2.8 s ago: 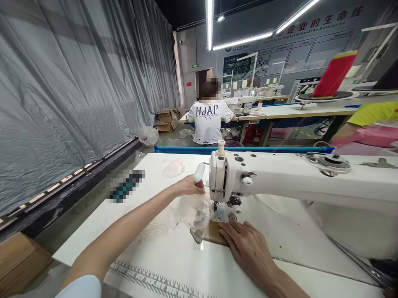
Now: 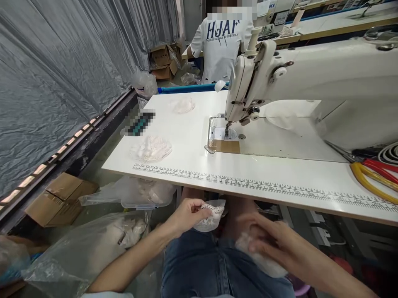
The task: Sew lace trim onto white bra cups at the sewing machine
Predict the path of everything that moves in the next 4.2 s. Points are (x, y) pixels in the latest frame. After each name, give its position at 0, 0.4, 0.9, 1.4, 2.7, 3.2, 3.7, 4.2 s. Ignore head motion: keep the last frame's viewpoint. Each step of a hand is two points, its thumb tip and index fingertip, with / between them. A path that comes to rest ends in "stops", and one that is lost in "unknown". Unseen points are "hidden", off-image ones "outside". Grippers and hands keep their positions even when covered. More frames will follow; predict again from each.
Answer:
white lace and mesh bra cup piece: (210, 215) (226, 230) (221, 226) (219, 222) (215, 231) (213, 232) stops
left hand: (217, 211)/(215, 215) (226, 212)/(227, 222) (221, 206)/(229, 215) (217, 213)/(217, 218) (209, 231)/(208, 228) (212, 227)/(206, 233) (215, 239)/(209, 237) (212, 236)/(210, 236)
right hand: (247, 243)/(236, 224) (227, 212)/(225, 208) (224, 212)/(224, 214) (226, 211)/(229, 218) (215, 230)/(222, 232) (216, 226)/(221, 231) (213, 233)/(221, 236) (223, 246)/(224, 240)

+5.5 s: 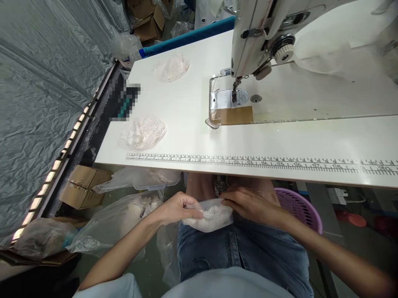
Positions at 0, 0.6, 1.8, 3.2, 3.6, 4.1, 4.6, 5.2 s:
white lace and mesh bra cup piece: (210, 215) (203, 204) (214, 220) (216, 223) (218, 223) (221, 219) (221, 224) (218, 224)
left hand: (207, 216)/(204, 216) (192, 188)/(189, 185) (214, 215)/(214, 219) (204, 232)/(211, 226) (208, 231)/(214, 225) (217, 227)/(217, 221) (212, 230)/(214, 224) (210, 230)/(213, 224)
right hand: (224, 204)/(225, 208) (207, 199)/(203, 206) (220, 218)/(220, 219) (224, 218)/(227, 219) (224, 220)/(228, 220) (221, 218)/(226, 220) (229, 226)/(227, 225) (229, 223)/(225, 223)

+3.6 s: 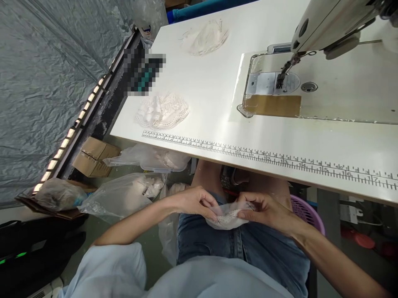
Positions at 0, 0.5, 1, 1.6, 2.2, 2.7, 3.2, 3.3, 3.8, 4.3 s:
left hand: (219, 222)/(223, 217) (229, 220)/(227, 214) (223, 222)/(224, 216) (221, 221)/(223, 216) (217, 219)/(218, 216) (220, 219)/(222, 213) (217, 216)/(222, 212) (216, 217)/(221, 212) (215, 218)/(223, 210) (215, 227)/(220, 213)
right hand: (238, 215)/(241, 216) (235, 212)/(238, 215) (243, 222)/(239, 220) (244, 218)/(237, 218) (240, 224)/(236, 219) (238, 220)/(233, 217) (235, 215)/(236, 219) (235, 216)/(236, 218) (233, 215)/(234, 216) (233, 211)/(232, 212)

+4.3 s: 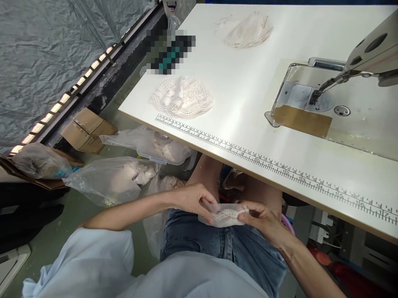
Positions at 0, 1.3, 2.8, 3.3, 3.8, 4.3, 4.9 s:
white lace and mesh bra cup piece: (225, 215) (228, 218) (223, 215) (239, 213) (308, 140) outside outside
left hand: (216, 228)/(221, 215) (227, 225)/(224, 222) (216, 217)/(213, 213) (263, 184)/(223, 189) (374, 33)/(274, 108) (293, 54)/(292, 42) unknown
right hand: (236, 216)/(233, 216) (231, 218)/(229, 221) (238, 207)/(231, 210) (289, 205)/(272, 209) outside/(383, 143) unknown

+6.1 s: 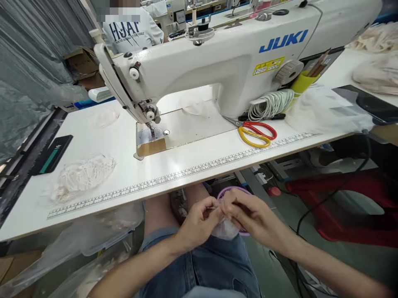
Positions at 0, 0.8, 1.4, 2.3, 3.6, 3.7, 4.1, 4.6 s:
white lace and mesh bra cup piece: (225, 226) (202, 219) (202, 216) (197, 209) (201, 214) (199, 212) stops
left hand: (227, 212)/(223, 218) (212, 218)/(202, 220) (194, 213)/(199, 215) (195, 215)/(200, 219) (196, 215)/(199, 213) stops

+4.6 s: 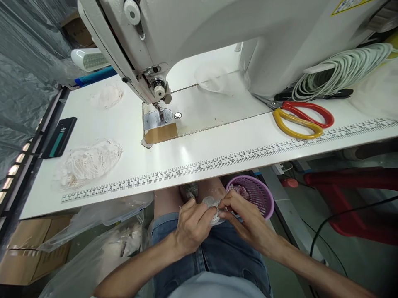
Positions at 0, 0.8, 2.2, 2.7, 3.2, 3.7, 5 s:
white lace and mesh bra cup piece: (213, 210) (214, 210) (214, 228) (210, 230) (168, 139) (168, 128) (167, 116)
left hand: (214, 213)/(216, 210) (207, 209)/(213, 208) (222, 231)/(215, 224) (191, 224)/(184, 222) (152, 140)/(153, 128) (151, 130)/(161, 128) (153, 127)/(162, 131)
right hand: (223, 209)/(221, 212) (253, 206)/(254, 205) (242, 219)/(234, 205) (211, 226)/(217, 223) (169, 121)/(169, 117) (169, 128)/(165, 122) (167, 128)/(164, 137)

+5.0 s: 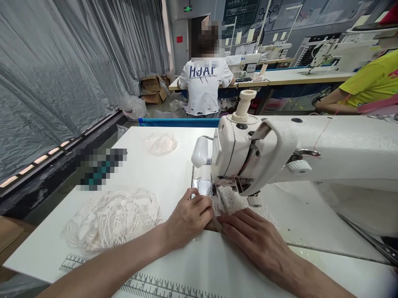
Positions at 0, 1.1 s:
left hand: (207, 209)/(213, 215) (208, 213)/(220, 209)
right hand: (233, 230)/(221, 234) (227, 237)/(223, 236)

